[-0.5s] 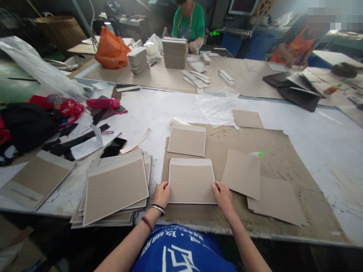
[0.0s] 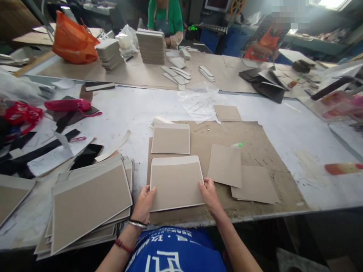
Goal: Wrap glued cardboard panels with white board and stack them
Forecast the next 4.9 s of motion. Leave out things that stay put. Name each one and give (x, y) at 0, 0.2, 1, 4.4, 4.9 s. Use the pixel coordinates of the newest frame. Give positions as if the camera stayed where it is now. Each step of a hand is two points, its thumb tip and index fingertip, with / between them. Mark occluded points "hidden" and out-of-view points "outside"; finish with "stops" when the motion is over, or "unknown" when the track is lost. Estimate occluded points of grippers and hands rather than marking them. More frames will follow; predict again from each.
white-edged cardboard panel: (176, 183) (175, 186) (175, 147) (167, 138) (167, 138)
plain brown cardboard panel: (228, 113) (228, 113) (228, 113) (226, 121) (235, 112)
left hand: (156, 188)/(155, 186) (158, 190)/(158, 187) (150, 180)/(146, 177) unknown
right hand: (200, 181)/(201, 180) (200, 183)/(197, 182) (190, 147)/(188, 148) (233, 107)/(232, 103) (262, 96)/(261, 100)

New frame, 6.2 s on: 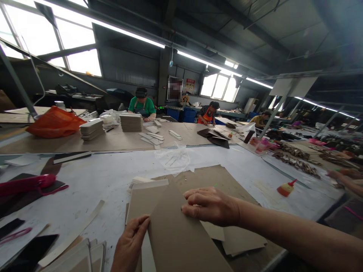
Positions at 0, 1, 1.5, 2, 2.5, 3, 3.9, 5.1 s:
plain brown cardboard panel: (181, 238) (190, 216) (171, 182) (175, 233) (173, 258) (171, 254) stops
right hand: (191, 213)/(185, 210) (189, 195)/(180, 195) (210, 152)/(202, 159) (204, 232)/(204, 240) (200, 255)/(202, 263) (196, 250)/(199, 253) stops

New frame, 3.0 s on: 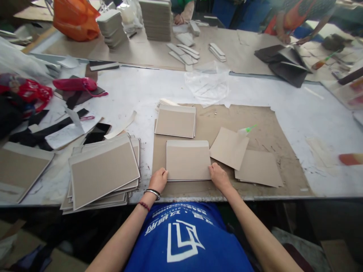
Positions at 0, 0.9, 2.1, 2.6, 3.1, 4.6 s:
left hand: (167, 172)/(167, 177) (167, 172)/(167, 176) (167, 172)/(168, 176) (167, 172)/(168, 176) (168, 173)/(173, 168) (176, 176)/(180, 168)
right hand: (210, 167)/(211, 170) (209, 168)/(210, 170) (210, 167)/(210, 169) (209, 167)/(210, 169) (210, 167)/(209, 168) (210, 176)/(212, 176)

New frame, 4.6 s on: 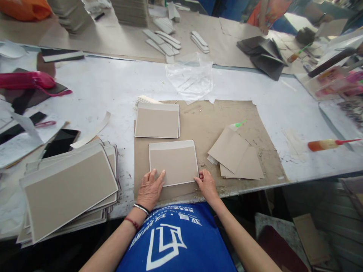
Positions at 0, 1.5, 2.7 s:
plain brown cardboard panel: (174, 165) (173, 165) (170, 172)
left hand: (161, 182)/(164, 172) (155, 184)/(157, 173) (148, 177)/(146, 171)
right hand: (196, 177)/(198, 177) (189, 171)/(190, 161) unknown

